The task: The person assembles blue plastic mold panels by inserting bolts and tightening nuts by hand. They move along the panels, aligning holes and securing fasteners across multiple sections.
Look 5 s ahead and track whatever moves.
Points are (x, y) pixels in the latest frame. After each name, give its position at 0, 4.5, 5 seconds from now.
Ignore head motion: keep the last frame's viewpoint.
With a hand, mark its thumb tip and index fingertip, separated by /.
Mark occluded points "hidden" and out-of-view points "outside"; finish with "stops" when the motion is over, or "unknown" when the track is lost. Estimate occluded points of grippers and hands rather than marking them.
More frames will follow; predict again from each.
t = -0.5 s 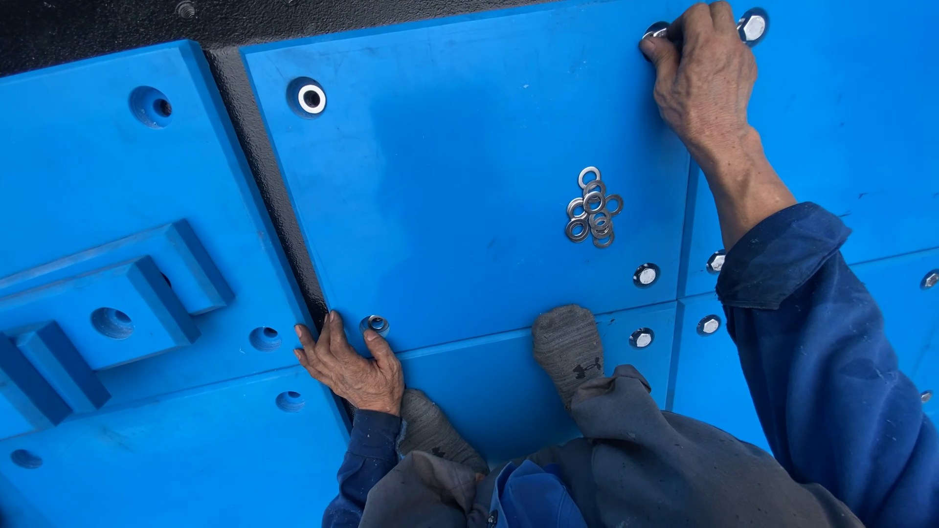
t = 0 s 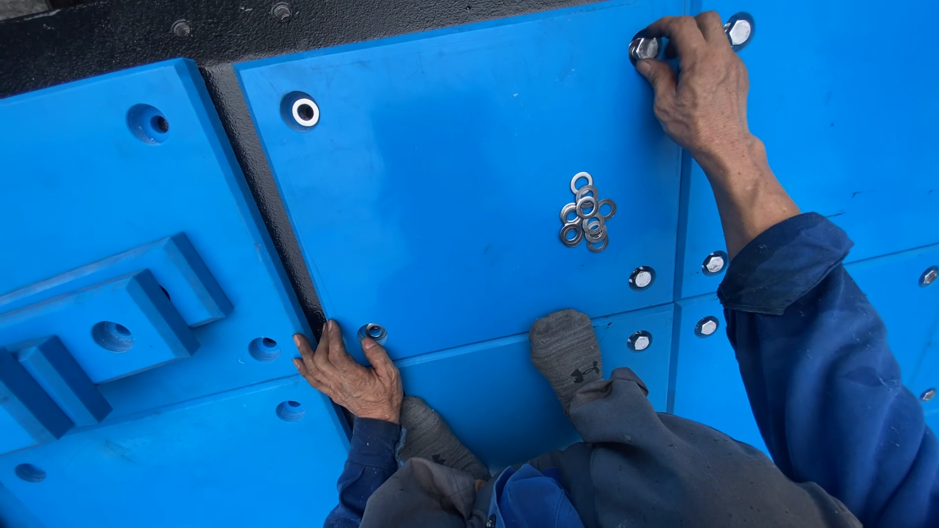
right hand: (651, 61)/(663, 41) (440, 350)/(434, 339) (437, 351)/(431, 340)

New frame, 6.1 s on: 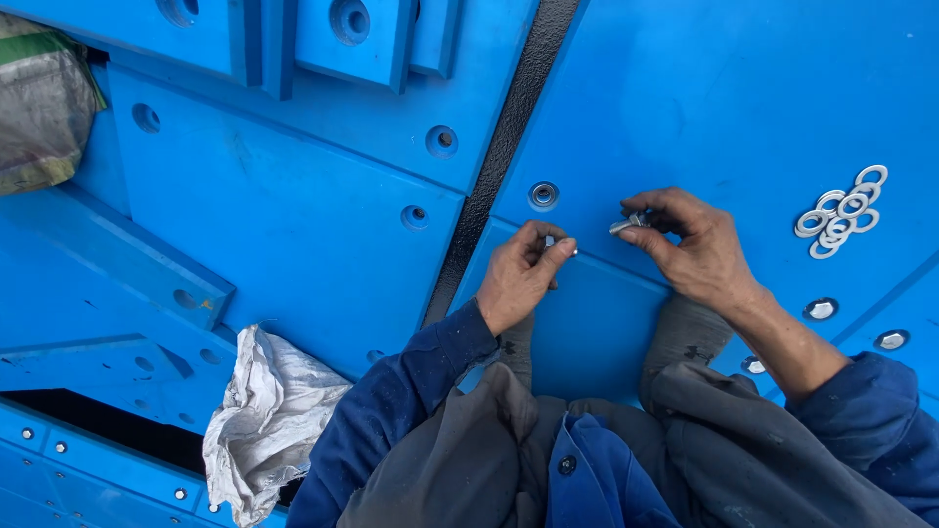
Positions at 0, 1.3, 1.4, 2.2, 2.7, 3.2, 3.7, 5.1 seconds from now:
silver hex bolt: (628, 223) outside outside outside outside outside outside hidden
silver hex bolt: (562, 246) (407, 180) (407, 180) (408, 179) (407, 179) (405, 178) (405, 178) (532, 203)
left hand: (563, 248)/(563, 240) (429, 193)/(408, 174) (428, 193)/(408, 173) (428, 190)/(409, 170) (429, 190)/(406, 171) (531, 185)/(506, 148) (531, 192)/(504, 153) (522, 217)/(525, 202)
right hand: (625, 240)/(626, 218) outside outside outside outside outside outside (672, 25)/(682, 38)

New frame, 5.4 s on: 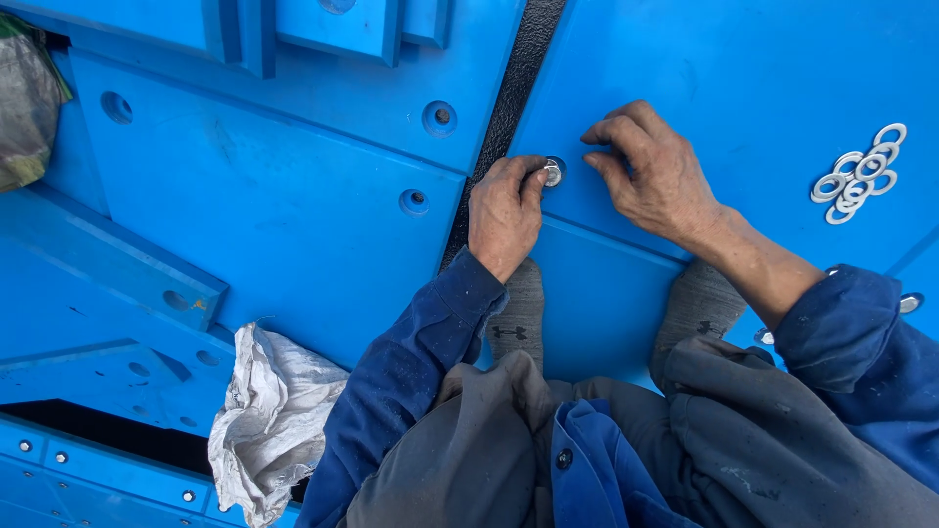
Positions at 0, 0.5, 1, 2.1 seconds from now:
left hand: (542, 174)/(543, 165) (524, 180)/(510, 160) (517, 192)/(500, 160) (491, 209)/(484, 178)
right hand: (590, 157)/(592, 137) (555, 186)/(548, 167) (546, 188)/(548, 169) (543, 190)/(551, 169)

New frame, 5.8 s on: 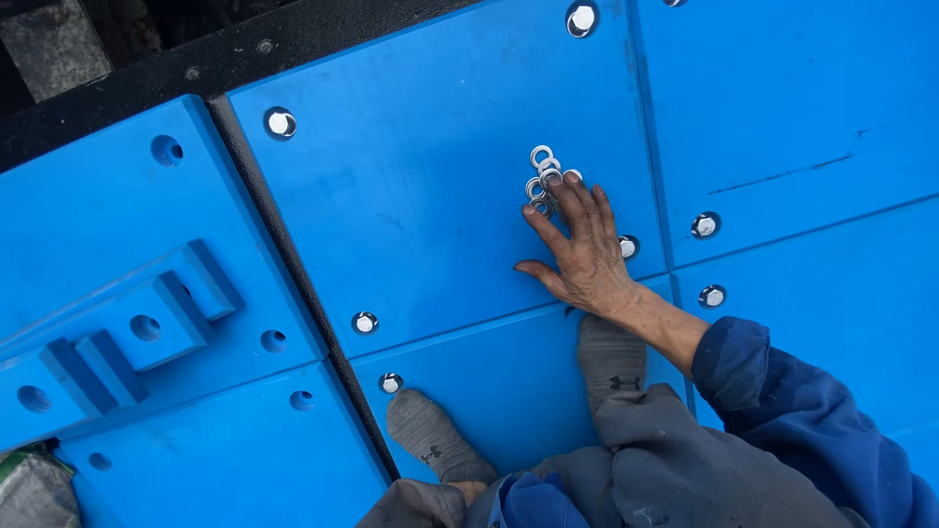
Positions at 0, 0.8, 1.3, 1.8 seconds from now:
right hand: (517, 272)/(520, 219) (485, 200)/(471, 155) (491, 203)/(478, 155) (502, 197)/(495, 159)

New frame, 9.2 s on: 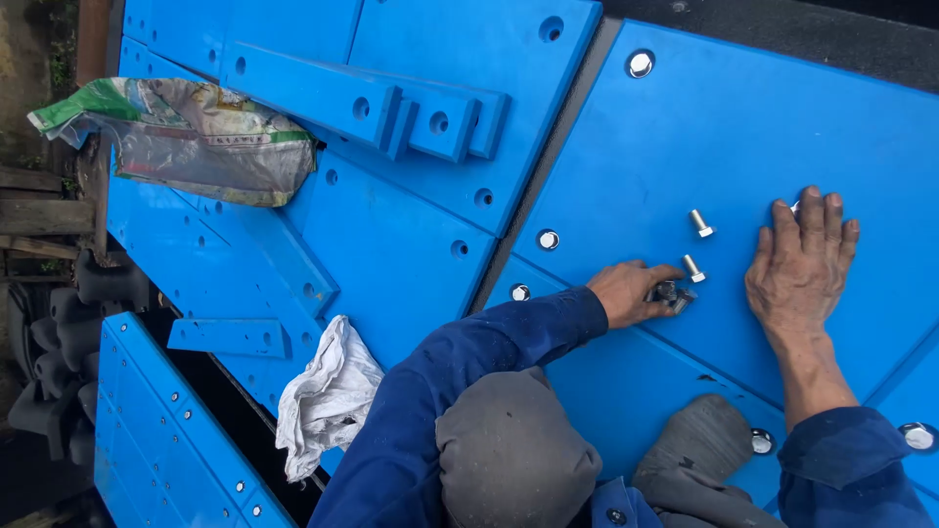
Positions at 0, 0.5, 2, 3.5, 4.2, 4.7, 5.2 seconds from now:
long blue plastic strip: (308, 91) (308, 91) (724, 43) hidden (768, 78) (834, 90) (831, 95)
silver hex bolt: hidden (730, 247) (730, 247) (737, 240) (809, 243) outside outside
silver flat washer: hidden hidden hidden hidden (811, 209) (928, 133) outside
left hand: (672, 315)/(680, 278) (552, 203)/(546, 136) (921, 79)/outside unknown
right hand: (765, 240)/(778, 225) (752, 227)/(779, 203) outside (704, 221)/(745, 200) (789, 213)/(814, 221) (912, 131)/(926, 140) outside

